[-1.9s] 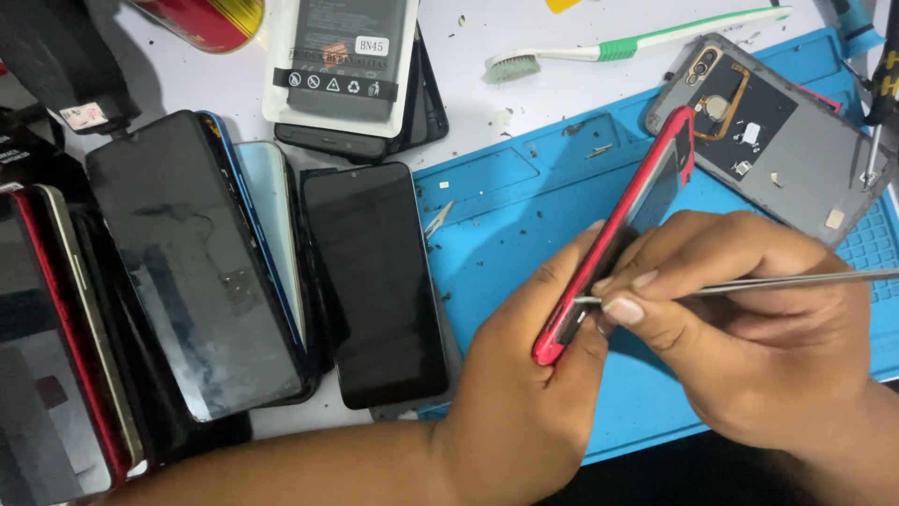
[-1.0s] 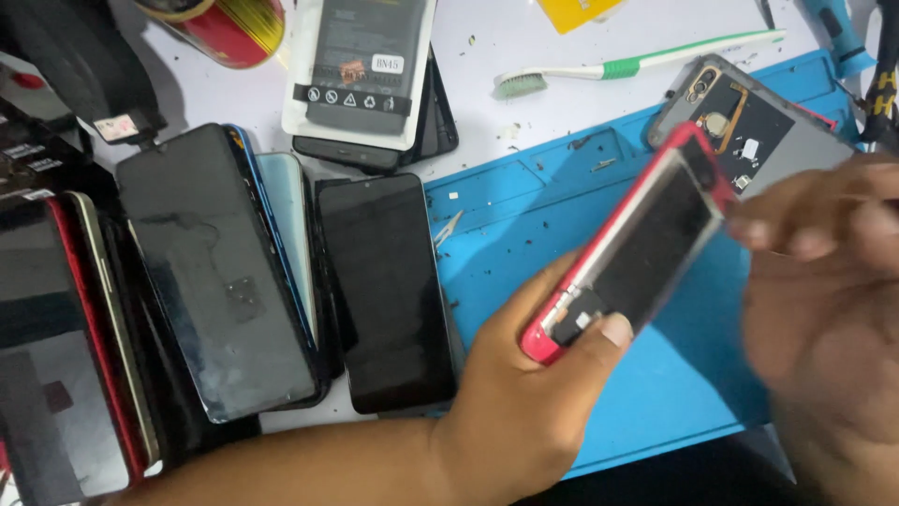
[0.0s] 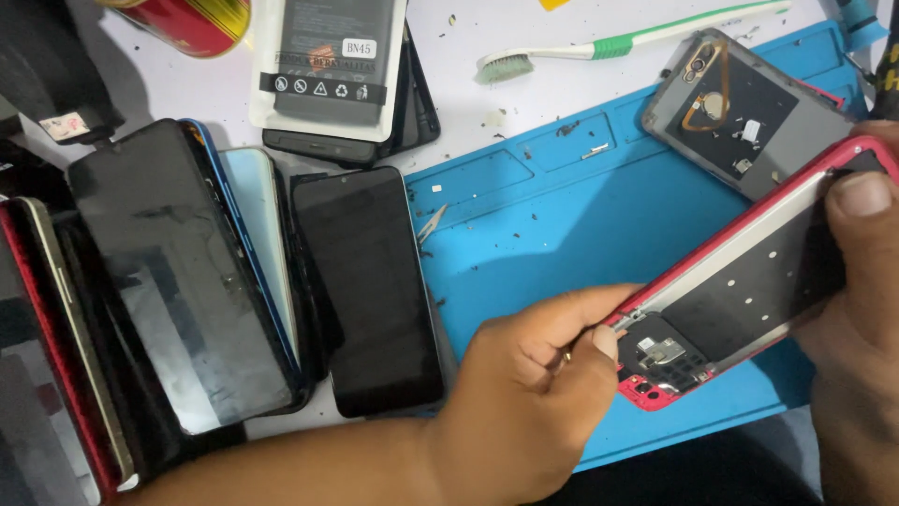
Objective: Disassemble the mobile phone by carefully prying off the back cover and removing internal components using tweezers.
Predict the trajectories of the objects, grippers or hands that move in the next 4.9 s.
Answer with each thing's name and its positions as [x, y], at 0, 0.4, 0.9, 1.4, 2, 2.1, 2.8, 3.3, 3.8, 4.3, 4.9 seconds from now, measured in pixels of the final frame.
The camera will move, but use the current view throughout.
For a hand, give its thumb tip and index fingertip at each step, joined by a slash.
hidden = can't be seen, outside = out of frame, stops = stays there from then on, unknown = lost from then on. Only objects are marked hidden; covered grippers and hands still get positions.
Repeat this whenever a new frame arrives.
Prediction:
red phone with exposed internals: [747, 274] [744, 289] [726, 288] [729, 286] [731, 287] [730, 284] [732, 283] [726, 288] [729, 285] [740, 283] [725, 283]
left hand: [610, 333]/[670, 302] [624, 330]/[643, 330] [619, 314]/[629, 336] [595, 351]/[668, 346] [599, 356]/[682, 325] [594, 369]/[683, 302] [602, 367]/[655, 281] [621, 356]/[669, 286] [619, 343]/[664, 283] [626, 341]/[653, 281] [638, 341]/[648, 272]
right hand: [848, 185]/[852, 131] [822, 210]/[834, 145] [796, 203]/[804, 151] [810, 196]/[819, 150] [818, 201]/[828, 141] [818, 195]/[830, 132] [806, 189]/[812, 150] [811, 193]/[817, 157] [806, 203]/[824, 154] [817, 188]/[818, 148] [818, 174]/[819, 172]

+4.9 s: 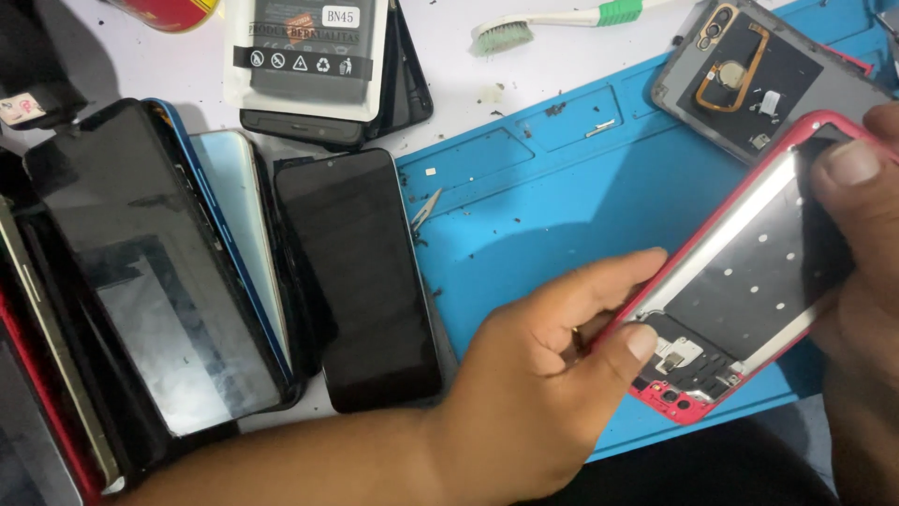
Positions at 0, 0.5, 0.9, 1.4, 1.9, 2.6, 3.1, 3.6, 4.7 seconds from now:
red phone with exposed internals: [739, 268] [768, 256] [777, 255] [770, 259] [760, 258] [765, 251] [732, 231] [759, 242] [700, 325]
curved metal tweezers: hidden hidden hidden hidden hidden hidden outside outside [807, 221]
left hand: [646, 333]/[656, 258] [629, 328]/[645, 234] [620, 367]/[654, 235] [618, 368]/[647, 236] [629, 335]/[631, 229] [629, 358]/[628, 224] [583, 290]/[589, 205] [558, 255]/[592, 242] [570, 293]/[605, 239]
right hand: [843, 149]/[842, 147] [858, 153]/[822, 127] [895, 196]/[858, 132] [880, 158]/[841, 123] [859, 152]/[837, 116] [866, 141]/[821, 110] outside/[891, 117] outside/[896, 106] [746, 276]/[732, 242]

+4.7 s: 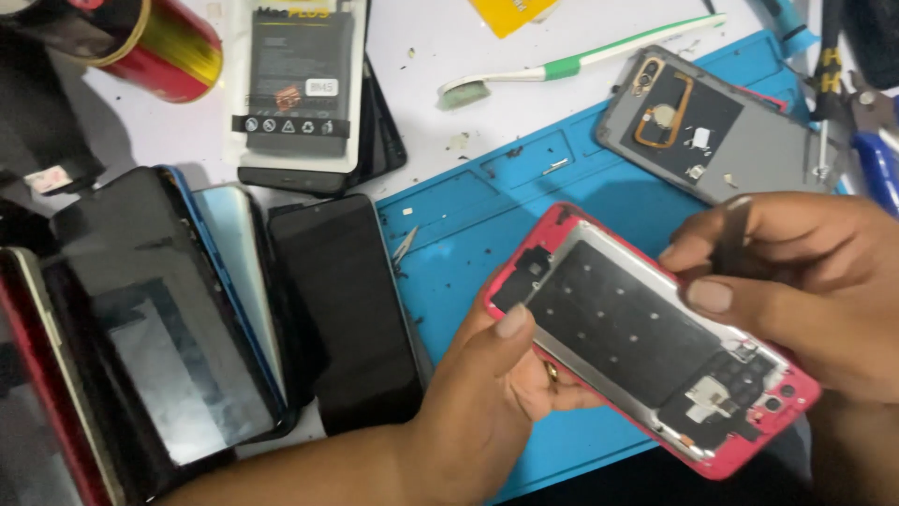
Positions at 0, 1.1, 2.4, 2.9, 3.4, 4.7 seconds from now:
red phone with exposed internals: [649, 339] [632, 285] [632, 285] [627, 283] [627, 287] [642, 293]
curved metal tweezers: [732, 242] hidden [609, 425] [667, 388] [666, 401] [702, 368]
left hand: [528, 315]/[565, 265] [582, 330]/[614, 248] [596, 358]/[600, 254] [592, 337]/[611, 260] [599, 350]/[610, 261] [608, 351]/[622, 270]

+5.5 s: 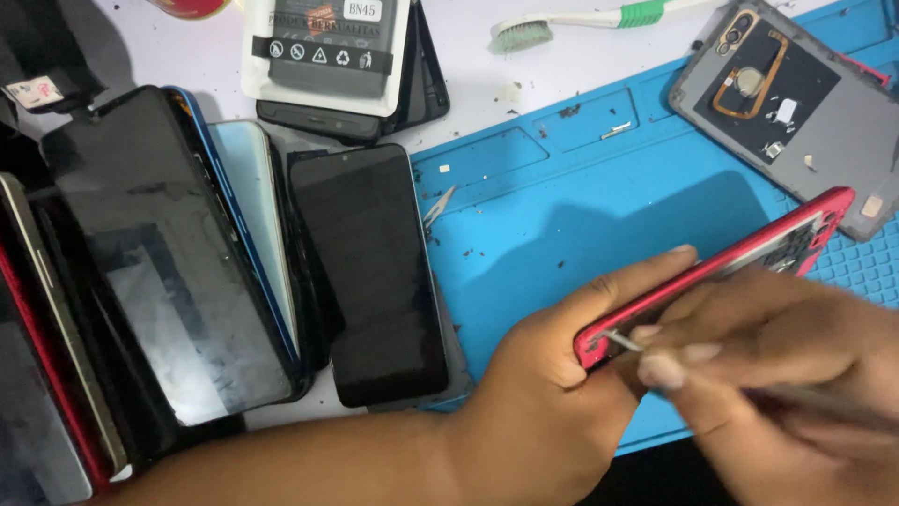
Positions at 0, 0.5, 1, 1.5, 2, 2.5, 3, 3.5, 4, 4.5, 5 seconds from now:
red phone with exposed internals: [718, 281] [723, 280] [719, 281] [712, 278] [693, 273] [690, 272] [690, 270] [689, 271] [686, 270] [693, 272] [694, 273]
curved metal tweezers: [766, 389] [758, 408] [761, 392] [749, 389] [770, 350] [734, 374] [740, 366] [733, 372] [733, 364] [745, 371] [742, 371]
left hand: [681, 348]/[689, 256] [681, 352]/[690, 256] [671, 351]/[687, 254] [672, 353]/[682, 255] [668, 331]/[668, 245] [672, 329]/[684, 245] [670, 328]/[675, 245] [676, 333]/[681, 244] [669, 333]/[688, 245] [677, 338]/[686, 244] [677, 338]/[682, 244]
right hand: [657, 345]/[697, 366] [652, 366]/[669, 371] [638, 360]/[668, 370] [641, 352]/[668, 362] [721, 353]/[716, 324] [651, 362]/[666, 342] [646, 353]/[664, 340] [645, 358]/[662, 349] [640, 346]/[668, 339] stops

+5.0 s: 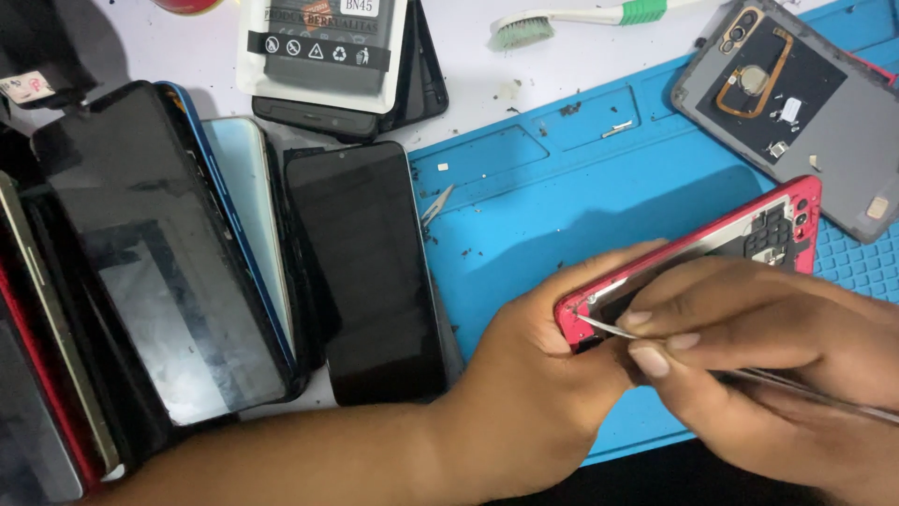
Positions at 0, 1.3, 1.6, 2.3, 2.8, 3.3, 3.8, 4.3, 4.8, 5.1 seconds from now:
curved metal tweezers: [742, 374] [727, 373] [743, 358] [738, 381] [732, 409] [745, 398] stops
right hand: [642, 351]/[663, 340] [626, 347]/[656, 349] [640, 331]/[680, 330] [637, 348]/[653, 350] [610, 370]/[636, 361] [624, 344]/[647, 360] [632, 356]/[641, 359] [629, 347]/[636, 360] [628, 347]/[637, 355] [628, 344]/[649, 349]

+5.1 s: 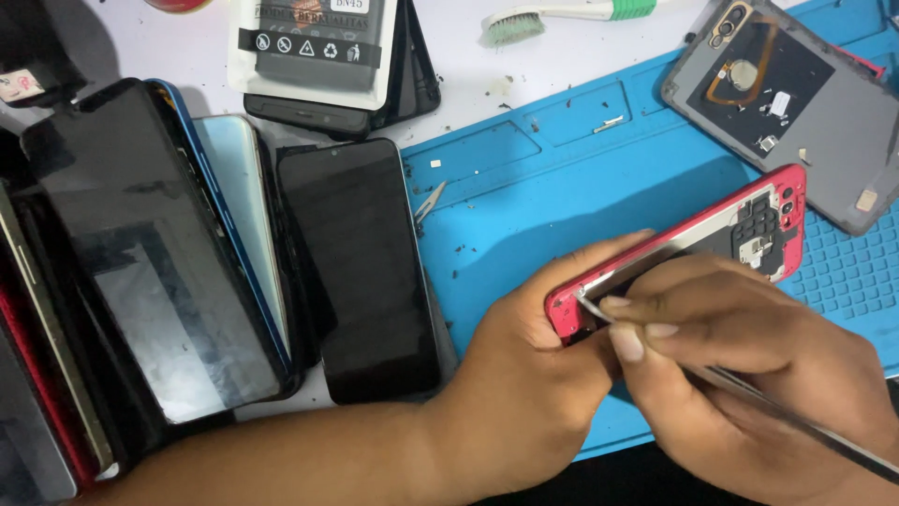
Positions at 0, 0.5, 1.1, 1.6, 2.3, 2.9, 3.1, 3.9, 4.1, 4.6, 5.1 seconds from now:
red phone with exposed internals: [680, 264] [687, 264] [686, 264] [688, 264] [691, 265] [691, 268] [692, 268] [688, 270] [703, 271] [713, 275] [702, 266]
curved metal tweezers: [733, 384] [744, 380] [751, 375] [755, 375] [769, 374] [675, 481] [656, 457] [760, 363] [746, 345] [748, 327] [737, 316]
left hand: [661, 325]/[658, 235] [662, 325]/[668, 236] [666, 325]/[676, 235] [663, 328]/[667, 238] [670, 327]/[675, 241] [656, 341]/[666, 243] [664, 372]/[662, 244] [655, 343]/[664, 244] [661, 344]/[674, 246] [660, 343]/[680, 258] [653, 339]/[673, 257]
right hand: [620, 338]/[641, 342] [641, 337]/[654, 342] [643, 322]/[655, 330] [650, 320]/[663, 333] [681, 329]/[701, 328] [588, 438]/[571, 329] [600, 419]/[574, 317] [803, 383]/[764, 350] [709, 357]/[763, 322] [666, 334]/[710, 336] [650, 325]/[689, 323]

